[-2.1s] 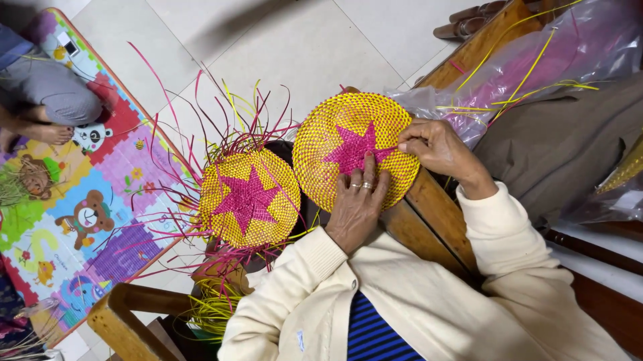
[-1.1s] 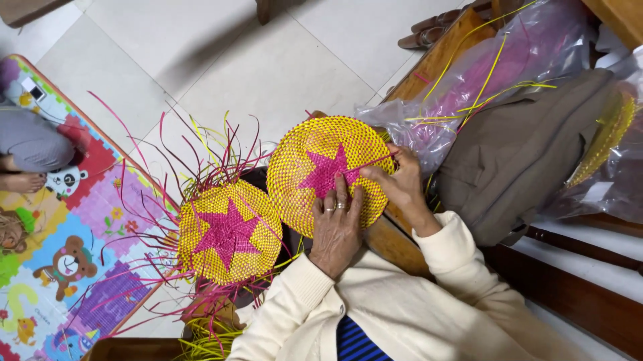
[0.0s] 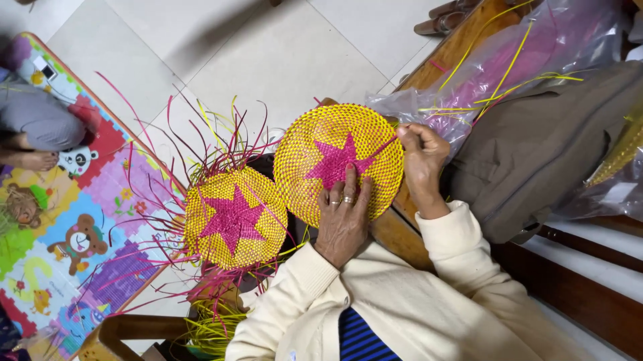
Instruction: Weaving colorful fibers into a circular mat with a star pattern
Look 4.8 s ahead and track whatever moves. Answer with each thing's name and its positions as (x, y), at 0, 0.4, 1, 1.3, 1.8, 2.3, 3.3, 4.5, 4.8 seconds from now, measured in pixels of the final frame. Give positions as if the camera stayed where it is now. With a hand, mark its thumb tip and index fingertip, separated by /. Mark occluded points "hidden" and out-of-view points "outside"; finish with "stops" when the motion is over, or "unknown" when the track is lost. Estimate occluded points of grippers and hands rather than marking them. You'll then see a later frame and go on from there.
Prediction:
single pink fiber strand: (382, 148) hidden hidden hidden (374, 133) (372, 128) (372, 131) (368, 139) (366, 136)
left hand: (362, 206)/(369, 180) (363, 209)/(367, 192) (359, 206)/(360, 190) (360, 205)/(359, 185) (362, 202)/(361, 185) (366, 201)/(360, 185) (366, 202)/(362, 185) (363, 200)/(365, 184) (363, 207)/(367, 194)
right hand: (401, 129)/(400, 130) (352, 154)/(339, 160) (345, 156)/(337, 164) (339, 159)/(335, 164) (354, 143)/(371, 123) (358, 133)/(371, 123) (361, 129)/(382, 115) (369, 124)/(386, 116) (380, 118)/(390, 116)

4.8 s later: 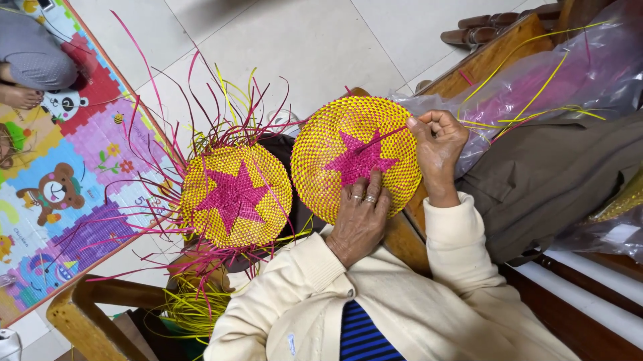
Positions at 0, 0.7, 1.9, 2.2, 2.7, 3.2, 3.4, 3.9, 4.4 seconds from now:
left hand: (380, 205)/(386, 192) (382, 204)/(382, 192) (393, 196)/(397, 173) (394, 197)/(397, 172) (398, 196)/(398, 173) (393, 191)/(393, 169) (394, 195)/(397, 171) (394, 195)/(399, 171) (398, 194)/(394, 177)

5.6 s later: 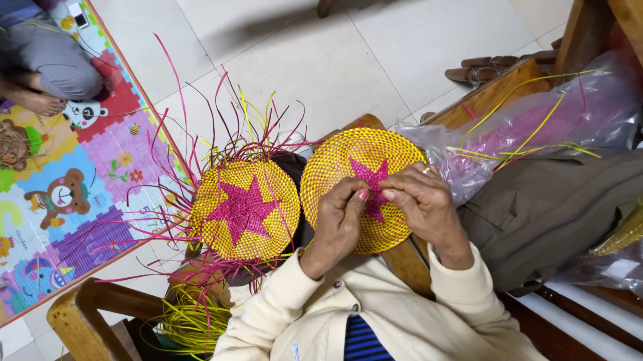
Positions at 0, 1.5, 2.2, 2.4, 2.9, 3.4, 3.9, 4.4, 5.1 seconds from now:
single pink fiber strand: (376, 192) (380, 197) (382, 196) (380, 195) (375, 195) (369, 195) (366, 192) (362, 196) (357, 201)
left hand: (363, 189)/(373, 194) (368, 192)/(373, 196) (377, 201)/(380, 194) (362, 213)/(363, 201) (362, 219)/(362, 204) (362, 219)/(362, 204) (362, 220)/(361, 204) (363, 220)/(360, 202) (350, 207)/(353, 199)
right hand: (384, 190)/(378, 187) (388, 194)/(386, 195) (383, 184)/(378, 186) (380, 187)/(376, 188) (374, 187)/(366, 189) (369, 187)/(372, 186) (370, 184)/(370, 178) (369, 186)/(364, 179) (364, 192)/(365, 186)

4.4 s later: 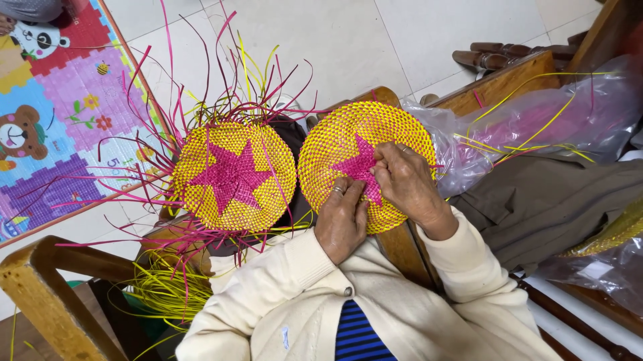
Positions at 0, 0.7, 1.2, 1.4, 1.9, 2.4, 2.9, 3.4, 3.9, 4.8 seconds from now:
single pink fiber strand: (371, 176) (365, 182) (364, 186) (377, 179) (398, 162) (393, 155) (403, 151) (404, 148) (403, 147) (408, 142)
left hand: (366, 201)/(366, 181) (357, 186)/(361, 179) (355, 182)/(361, 183) (344, 177)/(350, 182) (353, 166)/(358, 170) (386, 152)/(389, 145) (410, 225)/(413, 186) (421, 217)/(422, 175) stops
right hand: (377, 166)/(374, 158) (374, 173)/(377, 166) (371, 182)/(373, 172) (402, 176)/(398, 176) (437, 154)/(458, 149) (397, 157)/(402, 154) (418, 135)/(424, 135) (415, 134)/(423, 133) (413, 134)/(421, 134) (411, 139)/(426, 129)

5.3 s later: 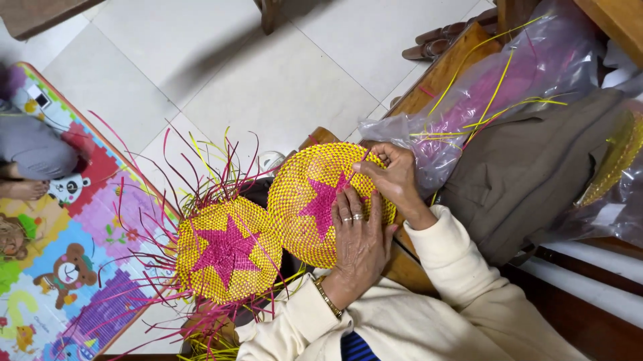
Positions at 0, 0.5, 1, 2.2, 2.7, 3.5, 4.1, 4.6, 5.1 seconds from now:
finished yellow woven mat with pink star: (333, 205) (331, 204) (331, 203) (334, 203) (333, 203) (324, 202) (335, 223) stops
unfinished star mat with loose fiber ends: (229, 250) (229, 250) (229, 250) (229, 250) (229, 250) (229, 250) (229, 250) (231, 252) (226, 268)
single pink fiber strand: (361, 162) (360, 161) (359, 161) (362, 164) (361, 165) (363, 142) (297, 194) (252, 229) (223, 239)
left hand: (396, 226)/(375, 193) (394, 226)/(373, 193) (393, 225)/(372, 192) (394, 226)/(374, 193) (394, 228)/(374, 194) (365, 242)/(352, 216) (295, 273)/(283, 247) (204, 279)/(165, 286) (188, 306)/(155, 319)
right hand: (352, 166)/(367, 160) (354, 162)/(367, 154) (356, 162)/(369, 141) (375, 148)/(372, 150) (374, 149)/(372, 151) (384, 135)/(372, 127) (239, 238)/(240, 237) (253, 213)/(260, 213) (238, 222)/(241, 225)

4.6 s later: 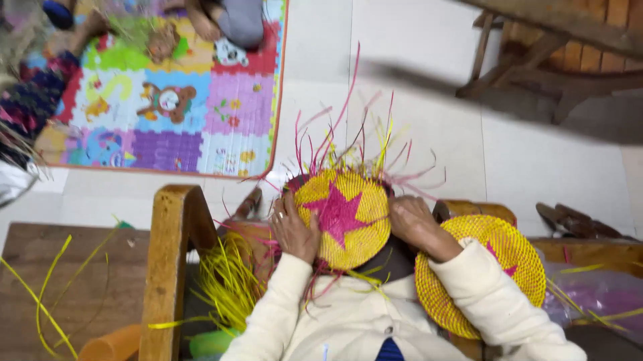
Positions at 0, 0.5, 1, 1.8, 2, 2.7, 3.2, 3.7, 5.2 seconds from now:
single pink fiber strand: (378, 220) (367, 208) (364, 218) (373, 216) (374, 216) (375, 216) stops
left hand: (315, 217)/(291, 194) (294, 224)/(270, 209) (365, 259)/(363, 241) (380, 255)/(371, 223) (380, 253)/(371, 223) (380, 252)/(369, 221) (381, 251)/(368, 219) (382, 250)/(367, 218) (384, 245)/(369, 212)

